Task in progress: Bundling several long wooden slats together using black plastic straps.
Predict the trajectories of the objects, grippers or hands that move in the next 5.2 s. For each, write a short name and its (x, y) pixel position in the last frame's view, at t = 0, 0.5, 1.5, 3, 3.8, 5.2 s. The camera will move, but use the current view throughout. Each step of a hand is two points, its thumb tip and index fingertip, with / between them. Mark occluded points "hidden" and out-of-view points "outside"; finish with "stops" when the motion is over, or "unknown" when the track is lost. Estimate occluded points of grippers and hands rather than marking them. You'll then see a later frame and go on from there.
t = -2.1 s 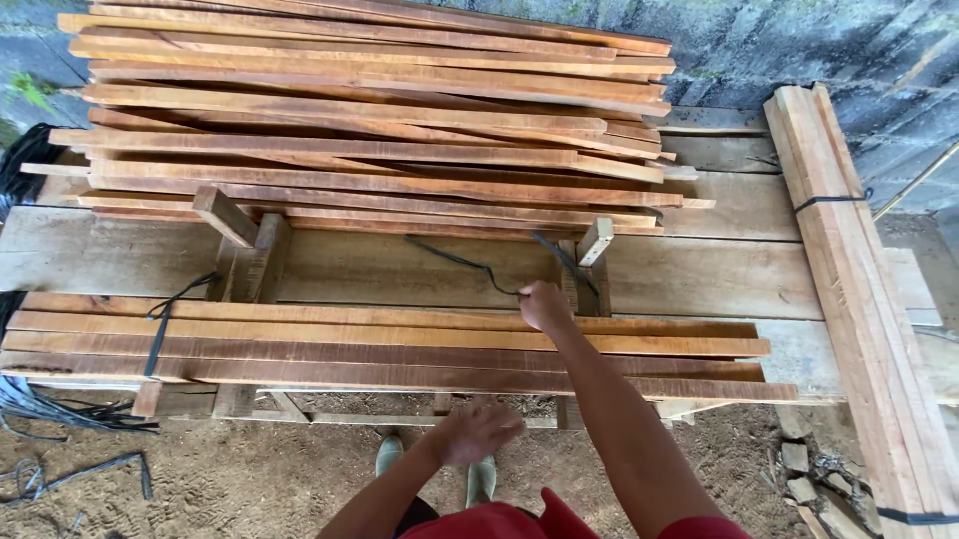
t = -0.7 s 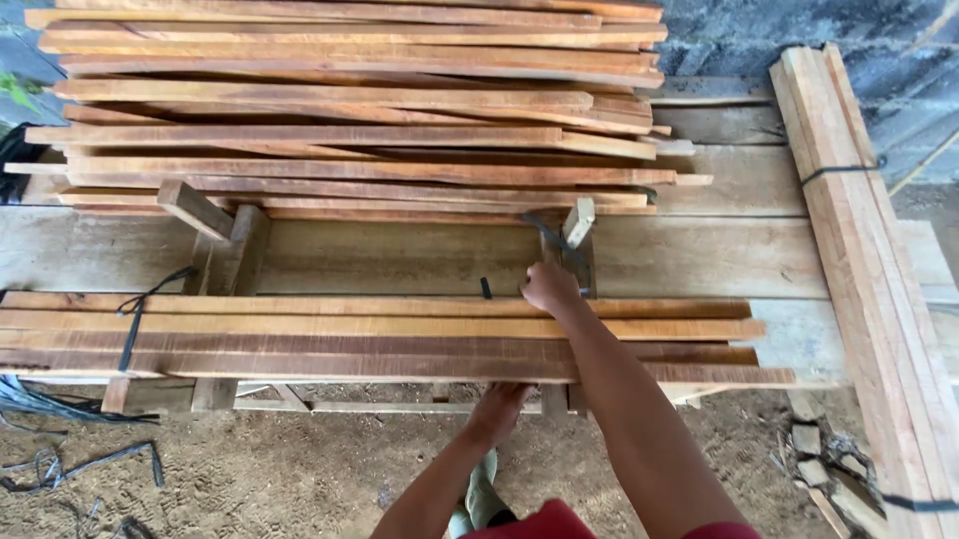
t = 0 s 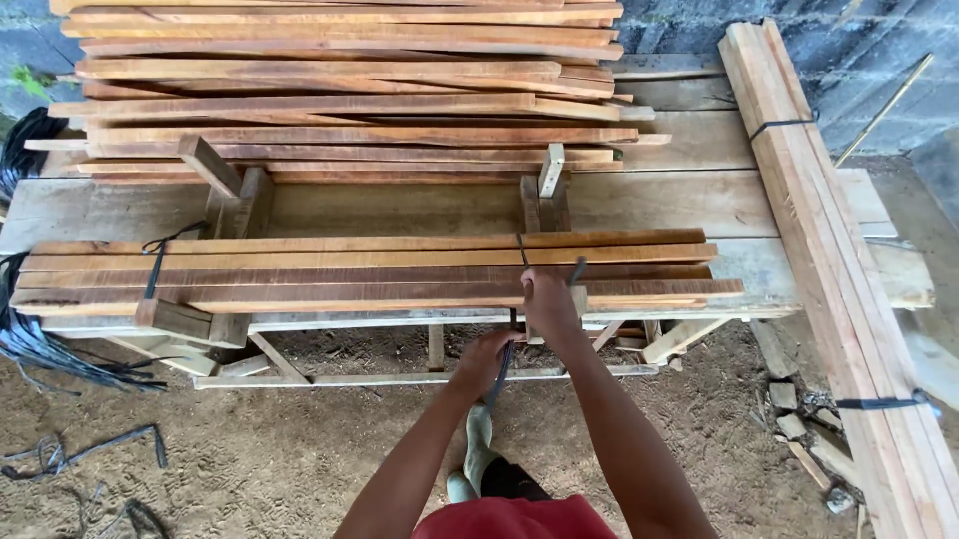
black plastic strap: (521, 279) (529, 283) (515, 246) (512, 263) (514, 257) (519, 266)
left hand: (503, 343)/(521, 332) (509, 327)/(521, 313) (508, 216)/(511, 228) (511, 229)/(514, 237) (500, 201)/(512, 216) (521, 220)/(531, 243)
right hand: (530, 283)/(525, 289) (530, 276)/(525, 276) (524, 199)/(522, 207) (527, 222)/(521, 225) (533, 225)/(512, 212) (510, 213)/(512, 226)

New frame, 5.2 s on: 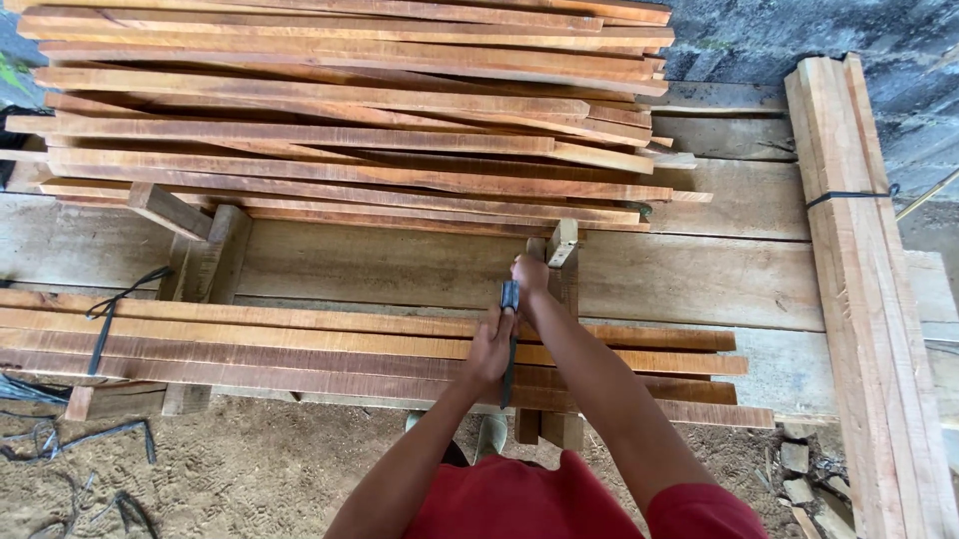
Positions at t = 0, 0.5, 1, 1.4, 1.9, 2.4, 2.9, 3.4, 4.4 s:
black plastic strap: (509, 337) (506, 343) (504, 348) (502, 352) (505, 347) (504, 346) (503, 346) (500, 354) (498, 342)
left hand: (509, 310)/(519, 333) (496, 343)/(512, 351) (504, 365)/(508, 354) (504, 367)/(508, 363) (505, 364)/(511, 352) (506, 357)/(508, 363) (510, 362)/(512, 363) (496, 365)/(502, 357) (479, 282)/(485, 289)
right hand: (511, 259)/(511, 273) (512, 255)/(501, 277) (485, 265)/(492, 293) (499, 257)/(500, 285) (481, 269)/(486, 290) (494, 255)/(495, 274) (496, 257)/(494, 279) (479, 277)/(487, 294) (518, 328)/(510, 338)

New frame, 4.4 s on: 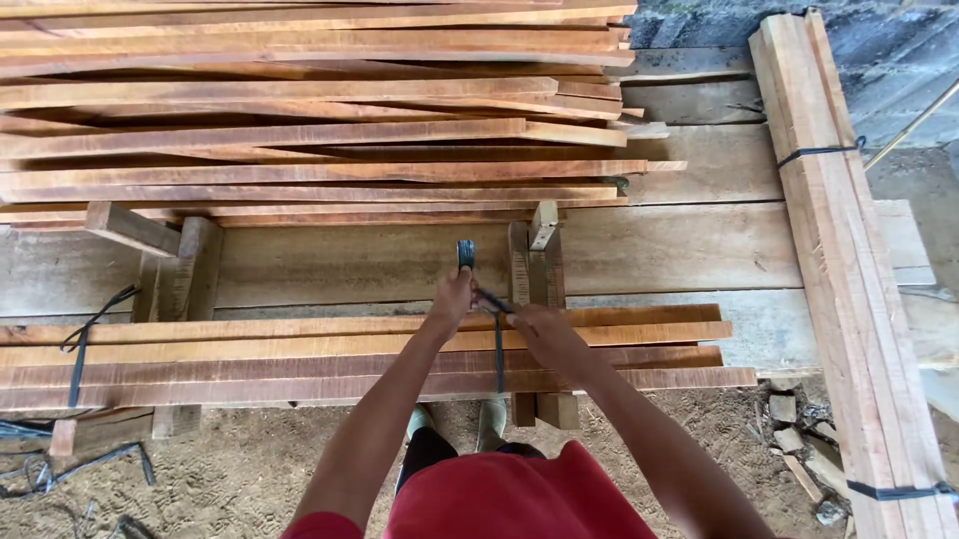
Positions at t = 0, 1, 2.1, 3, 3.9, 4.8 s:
black plastic strap: (498, 326) (501, 329) (514, 334) (509, 332) (510, 346) (519, 338)
left hand: (472, 269)/(479, 276) (501, 286)/(492, 306) (514, 304)/(496, 308) (503, 302)/(502, 302) (505, 306)/(487, 306) (507, 310)/(505, 303)
right hand: (518, 310)/(510, 321) (508, 322)/(498, 305) (473, 260)/(472, 276) (516, 314)/(507, 299) (512, 304)/(510, 300) (507, 293)/(514, 297)

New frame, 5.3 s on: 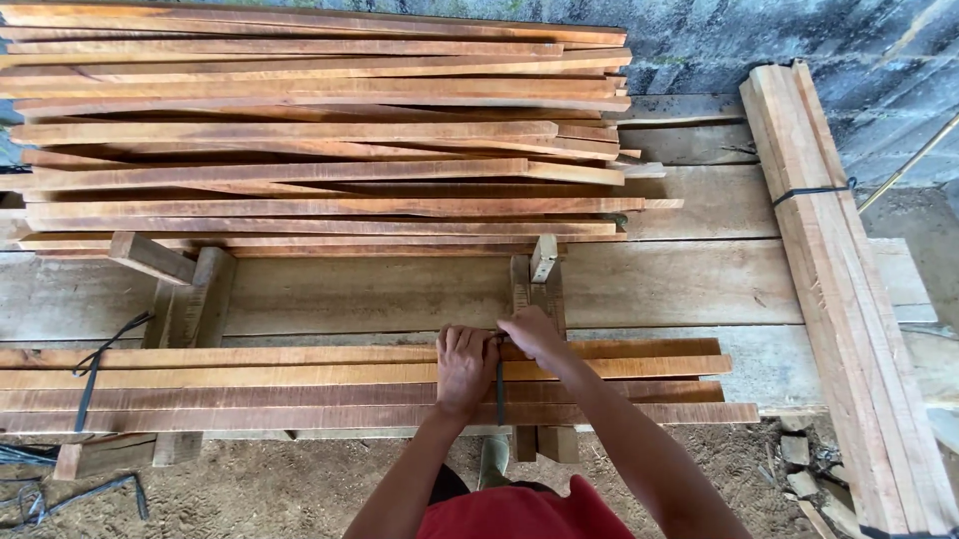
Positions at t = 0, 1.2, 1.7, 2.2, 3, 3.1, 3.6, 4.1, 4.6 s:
bundle of long wooden slats: (354, 386) (354, 386) (354, 386) (353, 376) (309, 384) (319, 379) (337, 366) (341, 333) (328, 327)
black plastic strap: (499, 377) (488, 347) (460, 388) stops
left hand: (496, 339)/(490, 341) (490, 348)/(489, 369) (448, 346)/(449, 340) (355, 351)/(350, 343) (218, 398)/(205, 353) (248, 434)/(229, 371) (227, 407)/(249, 358) (211, 367)/(237, 304) (341, 354)/(346, 304)
right hand: (497, 317)/(513, 336) (479, 302)/(489, 310) (457, 302)/(464, 306) (361, 343)/(375, 341) (424, 420)/(436, 367) (431, 426)/(434, 373) (478, 408)/(449, 359) (483, 367)/(478, 304) (375, 355)/(379, 307)

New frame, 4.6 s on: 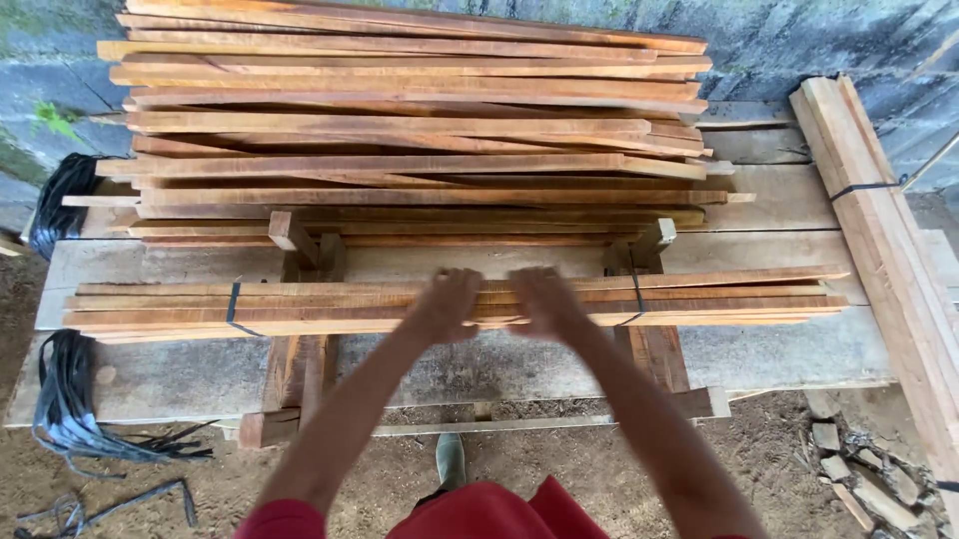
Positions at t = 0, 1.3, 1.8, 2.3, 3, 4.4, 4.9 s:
bundle of long wooden slats: (453, 305) (458, 265) (455, 265) (455, 264) (468, 267) (470, 275) (492, 270)
left hand: (473, 329)/(474, 282) (378, 291)/(358, 245) (379, 293)/(369, 245) (470, 287)/(472, 242) (342, 292)/(338, 243) (638, 297)/(624, 247) (633, 296)/(638, 246)
right hand: (510, 329)/(512, 284) (553, 285)/(571, 238) (554, 285)/(566, 238) (486, 288)/(492, 243) (608, 285)/(629, 239) (744, 297)/(745, 233) (751, 290)/(759, 236)

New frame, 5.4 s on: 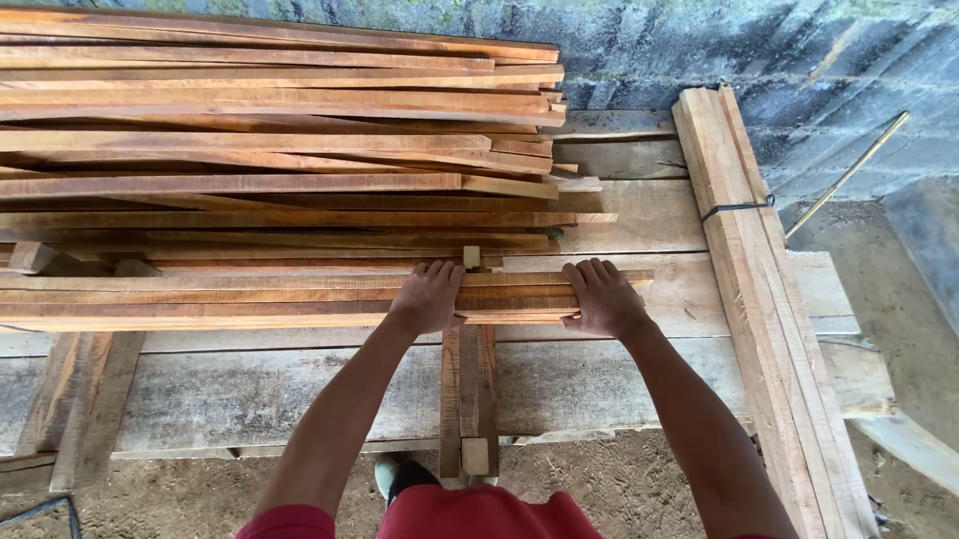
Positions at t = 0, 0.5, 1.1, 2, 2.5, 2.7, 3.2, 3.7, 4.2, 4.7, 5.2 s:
bundle of long wooden slats: (267, 298) (249, 302) (249, 297) (256, 291) (257, 296) (263, 297) (240, 294) (247, 302) (232, 304) (237, 305) (209, 303)
left hand: (459, 324)/(457, 275) (465, 325)/(464, 273) (328, 320)/(327, 262) (225, 302)/(205, 265) (223, 280)/(213, 276) (224, 288)/(215, 275) (204, 334)/(214, 267) (37, 330)/(35, 281) (24, 333)/(17, 281) (15, 330)/(10, 279) (13, 330)/outside
right hand: (565, 315)/(566, 269) (555, 328)/(568, 266) (418, 351)/(411, 266) (343, 316)/(363, 266) (351, 288)/(360, 271) (352, 285)/(365, 270) (268, 301)/(296, 267) (160, 337)/(170, 273) (144, 329)/(166, 275) (169, 329)/(189, 282) (145, 323)/(136, 272)

